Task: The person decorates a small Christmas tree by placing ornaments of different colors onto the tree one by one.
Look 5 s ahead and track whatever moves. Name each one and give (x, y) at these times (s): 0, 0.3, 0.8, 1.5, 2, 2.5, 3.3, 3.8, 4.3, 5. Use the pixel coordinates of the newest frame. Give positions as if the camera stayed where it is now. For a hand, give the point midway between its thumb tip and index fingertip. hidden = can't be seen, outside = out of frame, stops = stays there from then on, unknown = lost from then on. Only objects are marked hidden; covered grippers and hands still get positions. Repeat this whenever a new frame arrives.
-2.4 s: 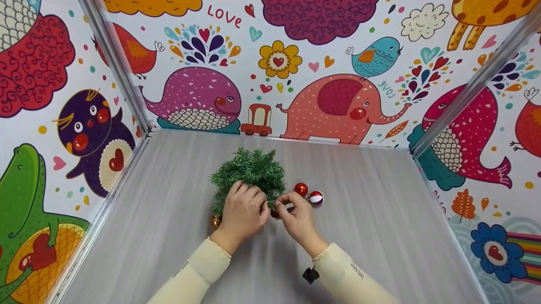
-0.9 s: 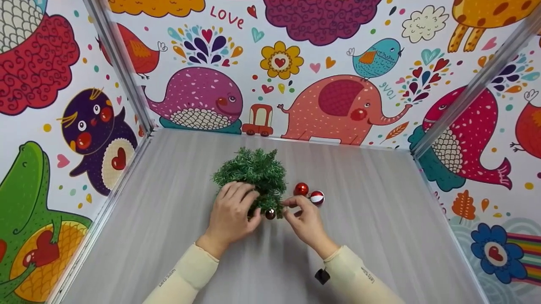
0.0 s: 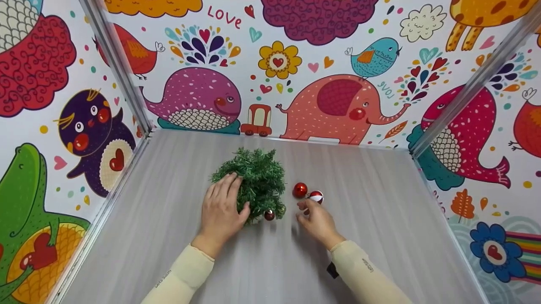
left hand: (244, 193) (245, 194) (245, 198) (241, 198) (236, 197) (235, 196) (231, 191) stops
right hand: (298, 214) (288, 212) (283, 213) (283, 214) (283, 214) (283, 214) (284, 214) (286, 214) (291, 218) (282, 223)

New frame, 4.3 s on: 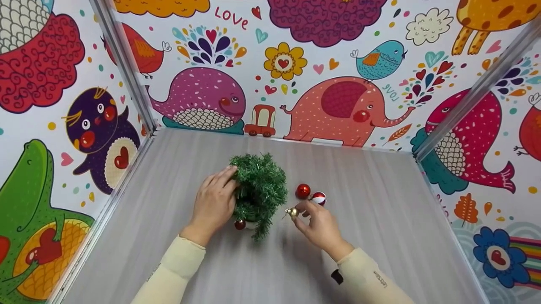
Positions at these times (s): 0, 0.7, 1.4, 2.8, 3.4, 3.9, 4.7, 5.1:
small gold ornament: (293, 212) (285, 218) (277, 214) (271, 226) hidden hidden (271, 221) (272, 219)
left hand: (235, 192) (235, 194) (255, 212) (264, 221) (266, 221) (266, 222) (264, 218) (264, 215)
right hand: (294, 218) (285, 223) (278, 220) (273, 231) (269, 225) (269, 225) (276, 221) (278, 217)

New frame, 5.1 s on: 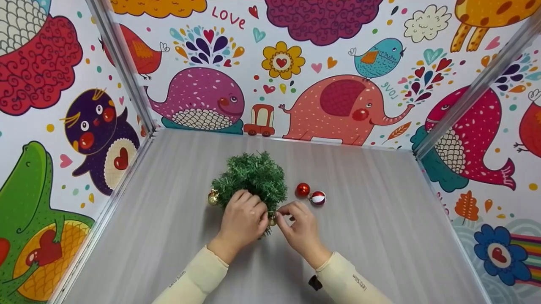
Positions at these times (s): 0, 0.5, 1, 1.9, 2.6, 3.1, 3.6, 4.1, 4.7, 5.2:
left hand: (263, 215) (264, 214) (263, 214) (264, 215) (256, 210) (249, 203) (250, 203) (250, 203) (248, 202) (244, 201)
right hand: (277, 217) (280, 214) (278, 216) (280, 217) (283, 219) (289, 222) (303, 220) (320, 201) stops

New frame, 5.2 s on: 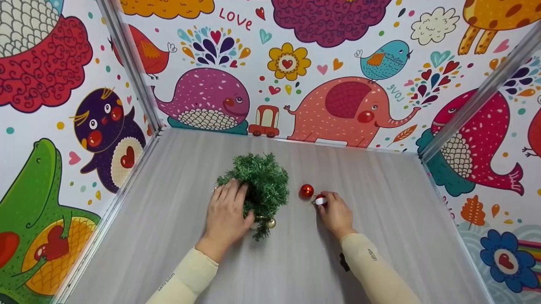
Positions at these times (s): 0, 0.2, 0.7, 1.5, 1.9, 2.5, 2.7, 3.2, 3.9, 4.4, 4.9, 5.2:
red and white ornament: (320, 200) (321, 200) (321, 200) (321, 200) (320, 201) (318, 203) (311, 204) (298, 208) (285, 212) (279, 215) stops
left hand: (248, 201) (245, 201) (242, 200) (239, 198) (240, 198) (240, 198) (239, 198) (240, 198) (245, 200) (257, 216) (265, 221) (265, 220)
right hand: (320, 204) (320, 204) (321, 204) (321, 204) (322, 204) (317, 207) (311, 209) (298, 212) (285, 217) (280, 218) stops

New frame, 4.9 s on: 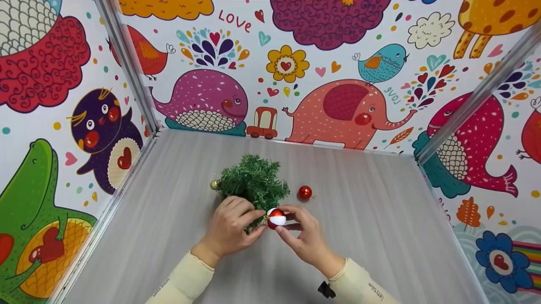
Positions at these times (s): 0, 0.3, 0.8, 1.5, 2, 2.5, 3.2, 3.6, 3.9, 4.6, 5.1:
red and white ornament: (276, 218) (277, 219) (276, 221) (277, 227) (274, 226) (268, 228) stops
left hand: (263, 222) (264, 221) (260, 221) (251, 220) (259, 217) (260, 217) (253, 219) (252, 211) stops
right hand: (277, 222) (278, 223) (277, 224) (275, 228) (274, 224) (269, 222) (268, 222) (267, 214) stops

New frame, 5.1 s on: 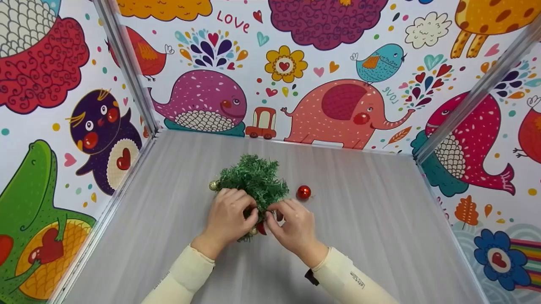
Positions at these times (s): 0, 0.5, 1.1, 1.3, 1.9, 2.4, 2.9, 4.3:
left hand: (254, 211) (252, 210) (250, 206) (250, 206) (250, 207) (251, 207) (249, 209) (238, 210)
right hand: (268, 215) (282, 212) (309, 210) (314, 209) (309, 199) stops

